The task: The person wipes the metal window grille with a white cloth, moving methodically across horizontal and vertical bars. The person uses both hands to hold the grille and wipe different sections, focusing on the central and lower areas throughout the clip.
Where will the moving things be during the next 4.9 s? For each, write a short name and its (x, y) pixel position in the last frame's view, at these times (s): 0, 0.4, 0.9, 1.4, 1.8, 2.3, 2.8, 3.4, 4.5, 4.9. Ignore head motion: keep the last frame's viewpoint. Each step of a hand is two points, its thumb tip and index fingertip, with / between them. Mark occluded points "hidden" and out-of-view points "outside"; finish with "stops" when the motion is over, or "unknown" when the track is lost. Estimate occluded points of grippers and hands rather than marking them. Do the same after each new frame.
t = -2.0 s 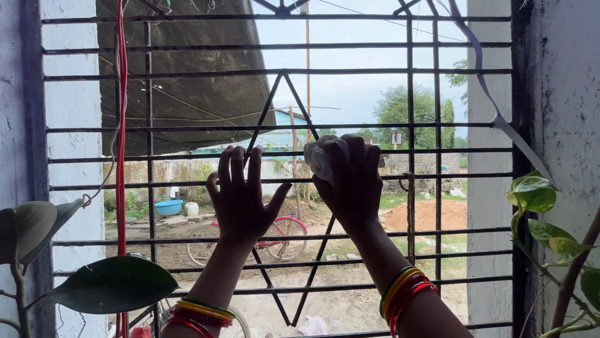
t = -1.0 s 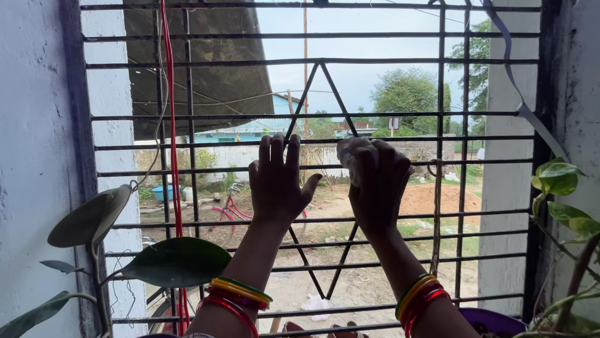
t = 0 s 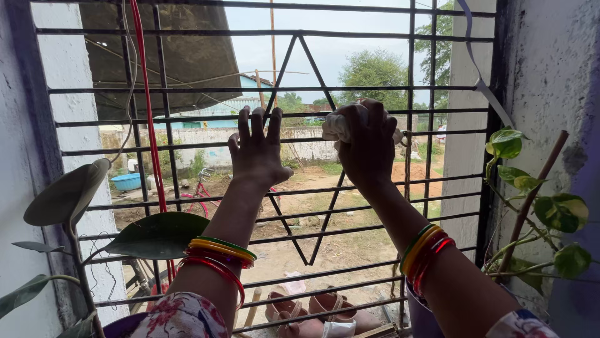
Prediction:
white cloth: (349, 125) (327, 185) (302, 194) (294, 186) (272, 123) (282, 118) (272, 151) (273, 142) (276, 135) (271, 126)
left hand: (287, 173)/(277, 108) (288, 173)/(279, 107) (261, 158)/(284, 109) (272, 188)/(266, 115) (270, 205)/(239, 133) (264, 202)/(239, 131) (256, 203)/(236, 137) (255, 199)/(233, 139) (259, 200)/(236, 141) (255, 201)/(229, 134)
right hand: (344, 141)/(341, 120) (328, 197)/(322, 179) (311, 211)/(298, 195) (300, 202)/(286, 185) (268, 138)/(259, 115) (275, 132)/(273, 106) (276, 168)/(263, 150) (274, 155)/(258, 143) (278, 154)/(256, 138) (254, 134)/(248, 134)

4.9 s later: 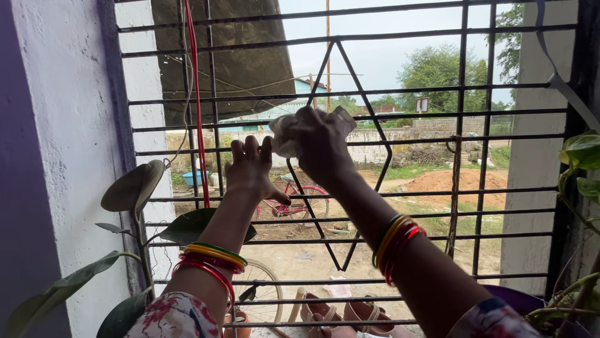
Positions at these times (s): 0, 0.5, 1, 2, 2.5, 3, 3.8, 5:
white cloth: (300, 131) (386, 141) (368, 187) (366, 196) (362, 205) (360, 211) (388, 196) (431, 192)
left hand: (289, 203)/(267, 138) (287, 204)/(270, 146) (343, 221)/(309, 144) (346, 217)/(310, 143) (347, 215)/(314, 143) (345, 186)/(361, 186) (370, 228)/(337, 193) (369, 208)/(340, 199)
right hand: (285, 139)/(278, 138) (374, 148)/(366, 154) (360, 192)/(349, 188) (351, 211)/(366, 181) (368, 212)/(363, 196) (343, 234)/(356, 192) (377, 211)/(372, 188) (410, 196)/(424, 182)

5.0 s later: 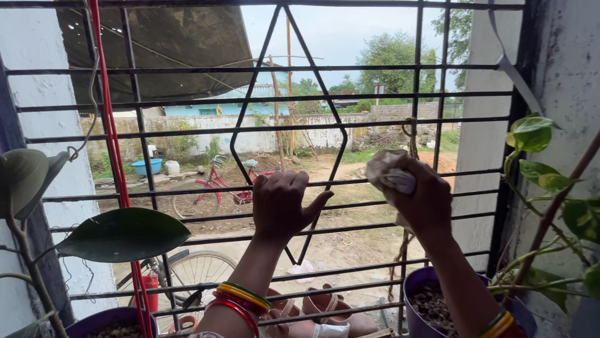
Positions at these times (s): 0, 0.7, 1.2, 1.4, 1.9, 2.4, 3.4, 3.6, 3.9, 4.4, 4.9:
white cloth: (392, 175) (390, 174) (411, 174) (361, 179) (377, 178) (383, 181) (405, 179) (340, 182) (399, 180) (389, 194) (342, 216)
left hand: (332, 194)/(302, 185) (330, 189)/(302, 182) (329, 185)/(302, 181) (328, 186)/(302, 182) (328, 188)/(301, 180) (330, 190)/(300, 186) (321, 183)/(299, 183) (322, 181)/(300, 181) (318, 182)/(298, 180) (291, 227)/(280, 173) (284, 239)/(280, 179)
right hand: (372, 179)/(385, 165) (375, 173)/(393, 159) (397, 177)/(406, 162) (341, 189)/(348, 166) (361, 183)/(363, 160) (364, 183)/(373, 173) (394, 193)/(398, 175) (336, 195)/(334, 177) (390, 190)/(390, 165) (377, 207)/(372, 179) (338, 227)/(326, 206)

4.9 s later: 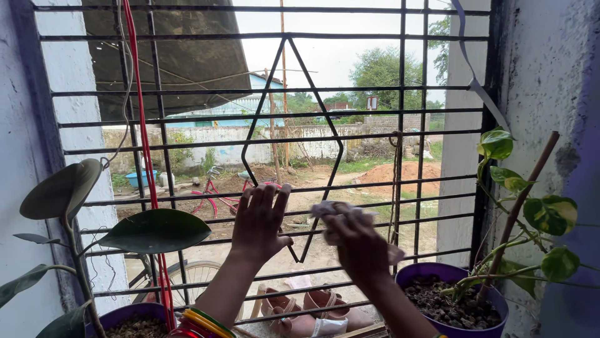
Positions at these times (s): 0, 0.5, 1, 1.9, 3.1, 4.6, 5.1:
white cloth: (341, 220) (320, 221) (308, 226) (330, 219) (356, 194) (271, 227) (278, 218)
left hand: (289, 241)/(286, 186) (290, 240)/(285, 190) (289, 233)/(287, 189) (288, 240)/(283, 189) (286, 242)/(282, 190) (274, 231)/(281, 200) (290, 234)/(295, 214)
right hand: (338, 229)/(327, 210) (316, 239)/(308, 222) (307, 242)/(293, 220) (321, 230)/(316, 211) (340, 199)/(343, 184) (273, 240)/(269, 208) (297, 226)/(299, 227)

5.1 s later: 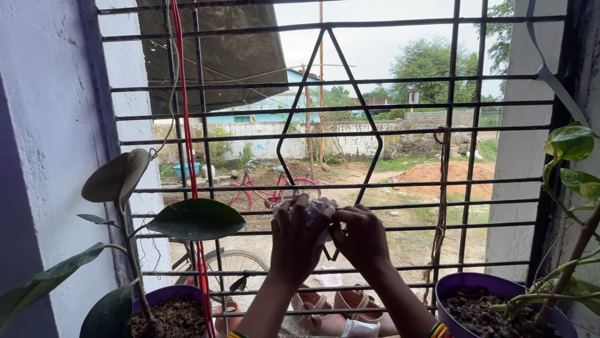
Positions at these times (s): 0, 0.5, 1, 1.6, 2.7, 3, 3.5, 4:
white cloth: (313, 212) (316, 215) (312, 214) (306, 222) (296, 211) (266, 204) (272, 211) (262, 223)
left hand: (325, 229)/(331, 209) (327, 230)/(331, 216) (317, 226)/(322, 213) (311, 230)/(307, 211) (296, 232)/(307, 208) (272, 226)/(273, 199) (280, 228)/(286, 202) (267, 243)/(270, 216)
right hand: (333, 221)/(335, 223) (340, 227)/(340, 203) (330, 229)/(340, 202) (328, 244)/(338, 201) (320, 230)/(329, 206) (317, 230)/(324, 193) (329, 247)/(332, 198) (332, 244)/(334, 201)

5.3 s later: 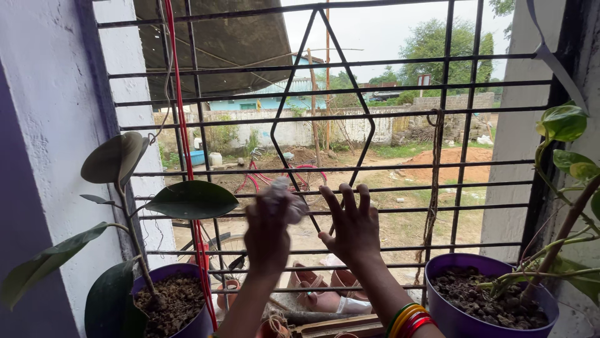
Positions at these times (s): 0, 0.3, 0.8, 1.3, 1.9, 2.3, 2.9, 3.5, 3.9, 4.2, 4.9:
white cloth: (280, 202) (277, 195) (265, 193) (273, 196) (276, 196) (330, 210) (378, 198) (339, 199) (405, 200) (371, 213) (421, 211)
left hand: (276, 223)/(289, 196) (275, 220)/(286, 189) (276, 211)/(273, 186) (279, 216)/(284, 188) (282, 217)/(288, 192) (325, 211)/(330, 195) (326, 232)/(297, 181) (320, 226)/(299, 184) (318, 230)/(299, 187) (320, 239)/(302, 189) (318, 236)/(298, 187)
right hand: (323, 237)/(323, 188) (323, 236)/(325, 189) (325, 234)/(326, 186) (323, 234)/(325, 187) (322, 236)/(324, 185) (315, 238)/(315, 191) (366, 210)/(363, 186) (331, 209)/(328, 196) (391, 197)/(399, 183) (366, 224)/(359, 210) (413, 222)/(416, 203)

